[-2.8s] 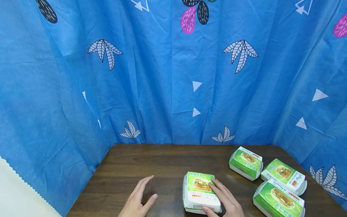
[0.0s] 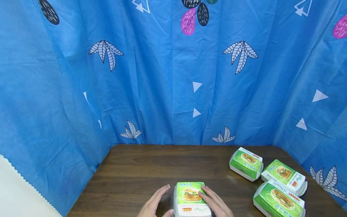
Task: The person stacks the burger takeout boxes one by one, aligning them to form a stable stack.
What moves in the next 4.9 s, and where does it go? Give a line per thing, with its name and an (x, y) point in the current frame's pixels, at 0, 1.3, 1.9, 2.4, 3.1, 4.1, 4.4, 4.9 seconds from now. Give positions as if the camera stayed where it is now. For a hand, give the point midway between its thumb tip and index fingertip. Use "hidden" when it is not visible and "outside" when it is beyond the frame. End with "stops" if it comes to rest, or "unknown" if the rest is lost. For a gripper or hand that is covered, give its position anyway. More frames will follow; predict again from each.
left hand: (172, 200) (176, 205) (175, 206) (175, 208) stops
right hand: (198, 210) (195, 212) (198, 210) (200, 205) (208, 195) (231, 182) (237, 180) (246, 177)

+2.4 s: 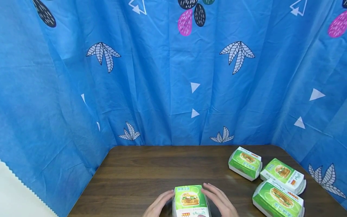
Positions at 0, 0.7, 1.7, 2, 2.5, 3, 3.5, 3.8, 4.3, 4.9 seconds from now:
right hand: (200, 206) (207, 195) (230, 182) (235, 180) (245, 176) (255, 174) (266, 174) (270, 176) (275, 178) (270, 183)

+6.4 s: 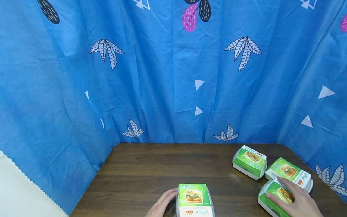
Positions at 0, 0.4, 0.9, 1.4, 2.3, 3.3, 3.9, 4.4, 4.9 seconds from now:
green and white burger box: (283, 200) (283, 199) (282, 200) (280, 199) (276, 199) (273, 197) (270, 197) (267, 195) (261, 193)
right hand: (277, 188) (278, 188) (278, 189) (277, 190) (273, 191) (270, 190) (267, 188) (264, 187) (258, 186)

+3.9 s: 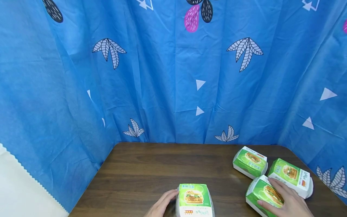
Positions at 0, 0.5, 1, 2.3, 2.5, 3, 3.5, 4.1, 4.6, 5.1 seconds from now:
green and white burger box: (270, 198) (267, 196) (262, 194) (257, 191) (255, 189) (251, 186) (247, 184) (239, 184) (233, 185) (226, 186)
right hand: (267, 189) (265, 188) (258, 187) (252, 183) (251, 181) (246, 178) (241, 177) (232, 178) (226, 180) (218, 182)

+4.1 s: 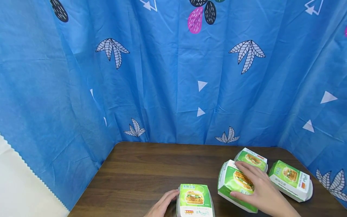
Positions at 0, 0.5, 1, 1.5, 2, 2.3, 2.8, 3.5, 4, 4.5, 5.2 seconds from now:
green and white burger box: (240, 185) (234, 186) (227, 187) (219, 189) (211, 192) (206, 193) (199, 195) stops
left hand: (179, 209) (179, 208) (179, 208) (179, 207) (179, 207) (180, 207) (179, 208) (179, 206) (179, 205) (179, 206) (173, 201)
right hand: (233, 179) (226, 181) (219, 183) (211, 185) (204, 188) (199, 191) (192, 193) (190, 193) (190, 193) (190, 190) (202, 179)

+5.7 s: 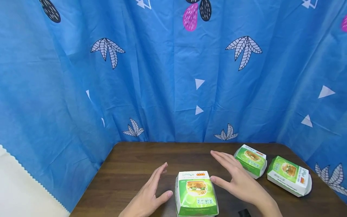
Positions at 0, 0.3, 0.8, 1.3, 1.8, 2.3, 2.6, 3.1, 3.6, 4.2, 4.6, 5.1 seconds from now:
left hand: (168, 179) (176, 171) (184, 173) (187, 178) (187, 181) (188, 183) stops
right hand: (211, 167) (219, 161) (230, 153) (242, 147) (250, 147) (253, 150) (255, 153) (256, 158) (254, 160) (253, 163) stops

